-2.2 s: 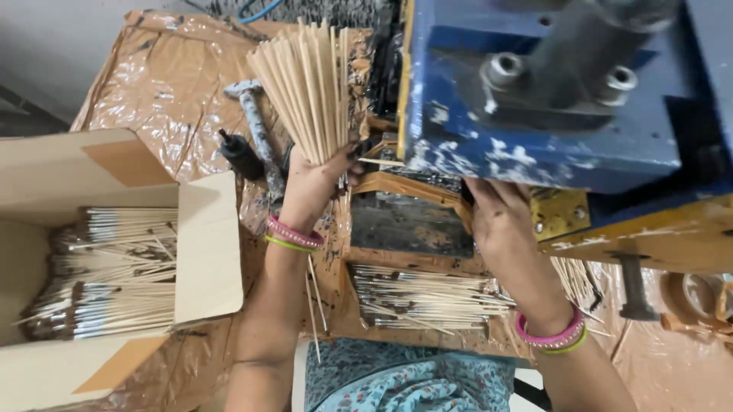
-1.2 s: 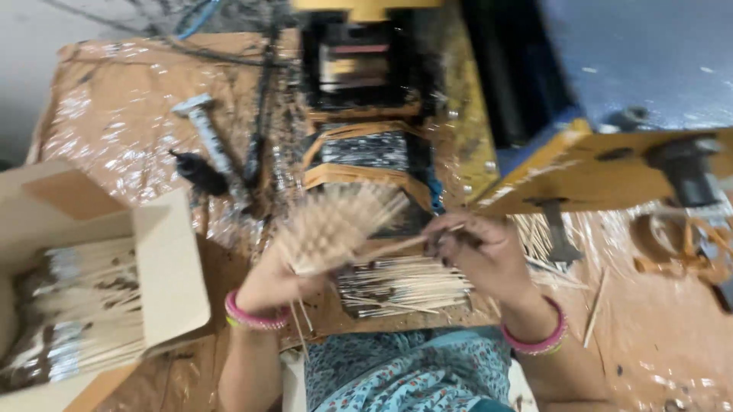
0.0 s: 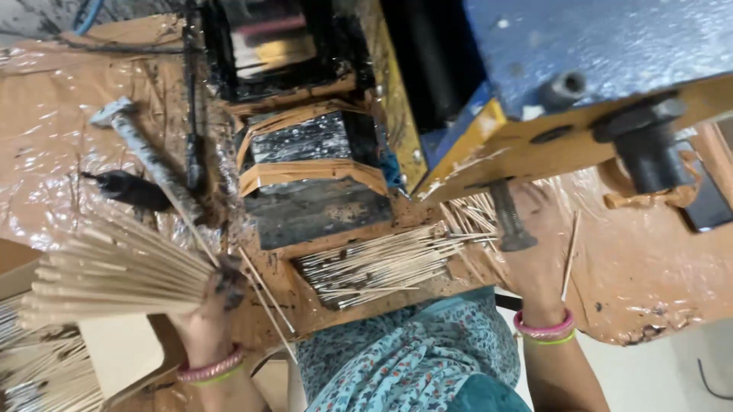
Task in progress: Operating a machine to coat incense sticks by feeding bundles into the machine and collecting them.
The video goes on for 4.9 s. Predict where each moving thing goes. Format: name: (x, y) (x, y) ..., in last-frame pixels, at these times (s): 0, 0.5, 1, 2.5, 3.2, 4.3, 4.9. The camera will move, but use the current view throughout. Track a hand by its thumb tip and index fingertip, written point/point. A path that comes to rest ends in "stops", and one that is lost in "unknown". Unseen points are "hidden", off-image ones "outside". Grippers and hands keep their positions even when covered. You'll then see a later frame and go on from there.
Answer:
bundle of wooden sticks: (128, 272) (120, 165) (151, 113) (161, 110) (238, 256) (142, 129) (308, 236)
thin wooden stick: hidden (298, 186) (269, 150) hidden hidden hidden hidden
left hand: (215, 268)/(200, 250) (209, 203)/(207, 186) (224, 153)/(225, 142) (235, 152)/(236, 137) (267, 277)/(255, 249) (217, 164)/(217, 151) (298, 273)/(306, 250)
right hand: (494, 209)/(499, 201) (363, 187)/(348, 175) (382, 155)/(375, 153) (385, 154)/(375, 141) (441, 213)/(439, 197) (375, 145)/(361, 132) (407, 233)/(395, 197)

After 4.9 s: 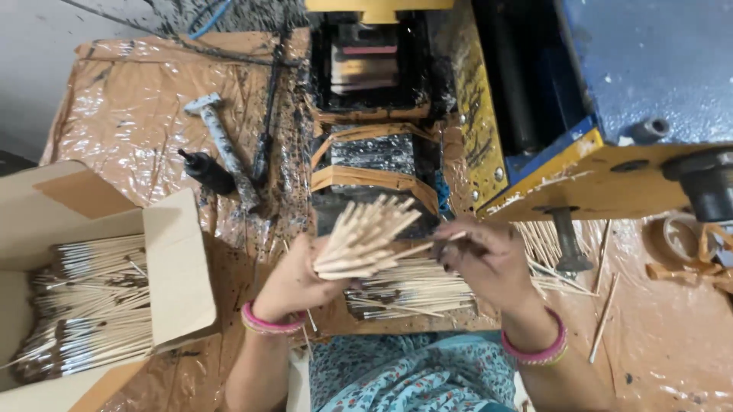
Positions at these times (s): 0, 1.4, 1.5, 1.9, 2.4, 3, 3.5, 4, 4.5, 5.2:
bundle of wooden sticks: (361, 238) (279, 235) (366, 258) (209, 93) (246, 102) (372, 257) (235, 108) (231, 119) (291, 225) (182, 202)
thin wooden stick: hidden hidden (415, 263) (342, 142) (347, 145) hidden hidden hidden hidden hidden
thin wooden stick: hidden hidden hidden hidden hidden (426, 260) (355, 156) (356, 152) hidden hidden
left hand: (344, 271)/(359, 251) (316, 268)/(318, 247) (342, 288)/(355, 257) (270, 142)/(271, 126) (299, 155)/(297, 138) (336, 287)/(351, 261) (289, 149)/(291, 141) (286, 162)/(286, 144) (318, 258)/(322, 238) (236, 212)/(235, 210)
right hand: (453, 253)/(448, 217) (496, 248)/(495, 234) (457, 253)/(451, 239) (407, 172)/(387, 147) (441, 165)/(429, 152) (459, 252)/(457, 232) (418, 168)/(397, 153) (432, 168)/(426, 153) (499, 241)/(499, 231) (431, 201)/(424, 189)

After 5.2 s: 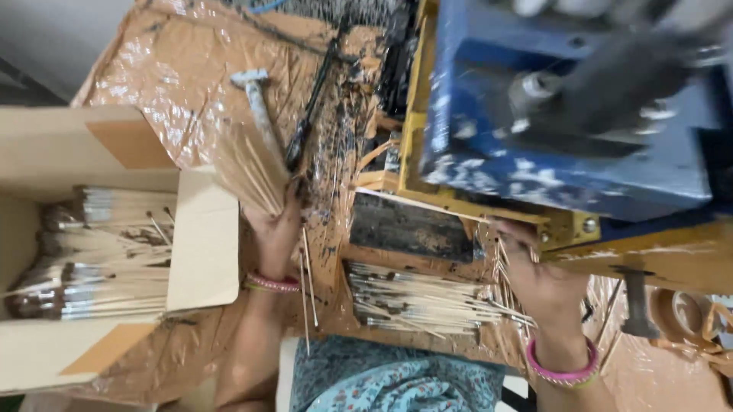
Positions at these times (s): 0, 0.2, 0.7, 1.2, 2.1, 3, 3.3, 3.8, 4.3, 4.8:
bundle of wooden sticks: (252, 169) (266, 200) (323, 161) (338, 81) (258, 185) (349, 72) (336, 93) (358, 220) (284, 136) (287, 170)
thin wooden stick: (429, 206) (445, 222) (450, 228) (448, 159) hidden hidden hidden hidden hidden hidden
thin wooden stick: hidden hidden hidden hidden hidden hidden hidden hidden (466, 263) (473, 243)
left hand: (297, 192)/(296, 190) (287, 223)/(285, 217) (369, 206)/(365, 187) (376, 142)/(386, 127) (325, 223)/(323, 212) (387, 134)/(393, 122) (371, 157)/(371, 142) (360, 250)/(362, 240) (337, 183)/(337, 172) (331, 208)/(327, 196)
right hand: (505, 239)/(504, 226) (520, 249)/(520, 242) (519, 256)/(517, 245) (512, 190)/(501, 168) (606, 307)/(613, 290) (514, 205)/(507, 191) (530, 207)/(532, 192) (552, 282)/(562, 268) (502, 261)/(499, 241) (536, 263)/(545, 240)

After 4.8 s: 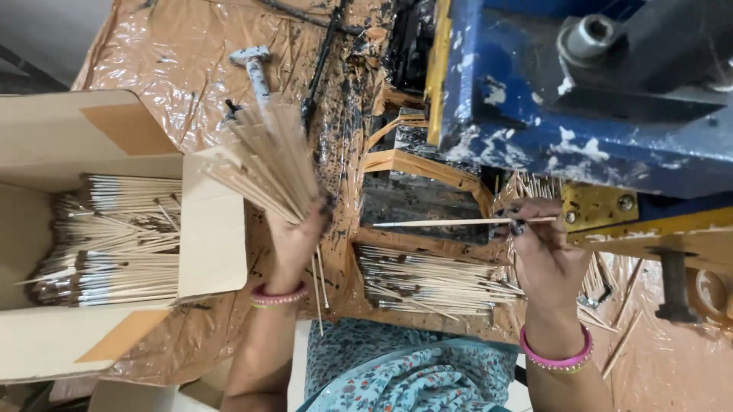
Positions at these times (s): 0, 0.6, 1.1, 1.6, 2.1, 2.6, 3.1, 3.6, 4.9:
bundle of wooden sticks: (269, 162) (271, 95) (319, 63) (285, 117) (419, 261) (298, 52) (314, 70) (282, 190) (225, 165)
thin wooden stick: (460, 222) (416, 157) (432, 138) (449, 163) hidden hidden hidden hidden hidden
thin wooden stick: hidden hidden hidden hidden (479, 268) (417, 131) (441, 141) hidden hidden
left hand: (317, 197)/(312, 185) (337, 150)/(338, 142) (360, 123)/(365, 113) (337, 155)/(336, 144) (391, 272)/(398, 254) (347, 112)/(350, 100) (356, 133)/(359, 128) (333, 228)/(333, 211) (290, 197)/(286, 181)
right hand: (523, 237)/(531, 214) (482, 182)/(471, 161) (497, 177)/(491, 142) (539, 199)/(536, 175) (518, 273)/(519, 258) (492, 157)/(467, 131) (527, 176)/(520, 154) (554, 254)/(554, 245) (602, 259)/(617, 245)

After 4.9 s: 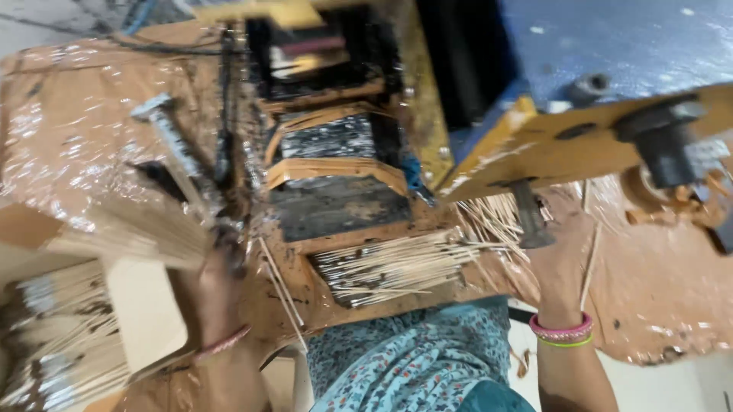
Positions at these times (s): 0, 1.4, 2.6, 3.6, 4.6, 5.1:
bundle of wooden sticks: (143, 232) (151, 200) (187, 114) (180, 203) (151, 243) (165, 149)
left hand: (223, 241)/(215, 227) (246, 210)/(248, 202) (253, 156)/(261, 152) (263, 215)/(268, 217) (238, 236)/(242, 233) (230, 193)/(228, 176)
right hand: (522, 207)/(529, 191) (401, 195)/(397, 181) (401, 151)/(394, 146) (394, 182)/(385, 167) (538, 191)/(538, 176) (402, 179)/(392, 164)

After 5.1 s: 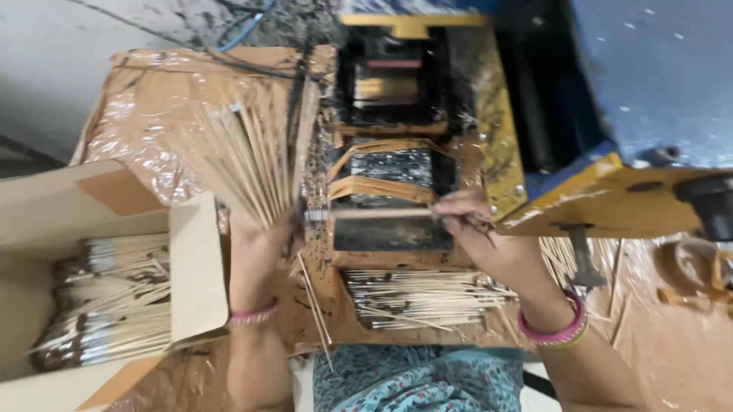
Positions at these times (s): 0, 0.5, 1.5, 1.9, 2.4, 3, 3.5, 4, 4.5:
bundle of wooden sticks: (250, 160) (271, 122) (307, 188) (266, 119) (255, 165) (300, 214) (263, 116) (232, 199) (335, 228)
thin wooden stick: (384, 213) (349, 173) hidden hidden hidden hidden hidden hidden hidden
thin wooden stick: hidden hidden (408, 227) (347, 165) (436, 186) hidden hidden hidden hidden
thin wooden stick: hidden hidden hidden hidden hidden (402, 241) (339, 165) (458, 176) hidden
left hand: (293, 206)/(294, 191) (315, 163)/(319, 152) (333, 231)/(336, 213) (308, 158)/(316, 149) (296, 199)/(291, 182) (331, 258)/(338, 238) (311, 157)/(314, 148) (291, 215)/(288, 205) (344, 268)/(345, 251)
right hand: (450, 219)/(444, 205) (453, 205)/(451, 213) (464, 234)/(456, 222) (443, 184)/(429, 172) (505, 209)/(509, 197) (450, 242)/(445, 232) (447, 197)/(435, 182) (542, 231)/(550, 221) (455, 249)/(444, 235)

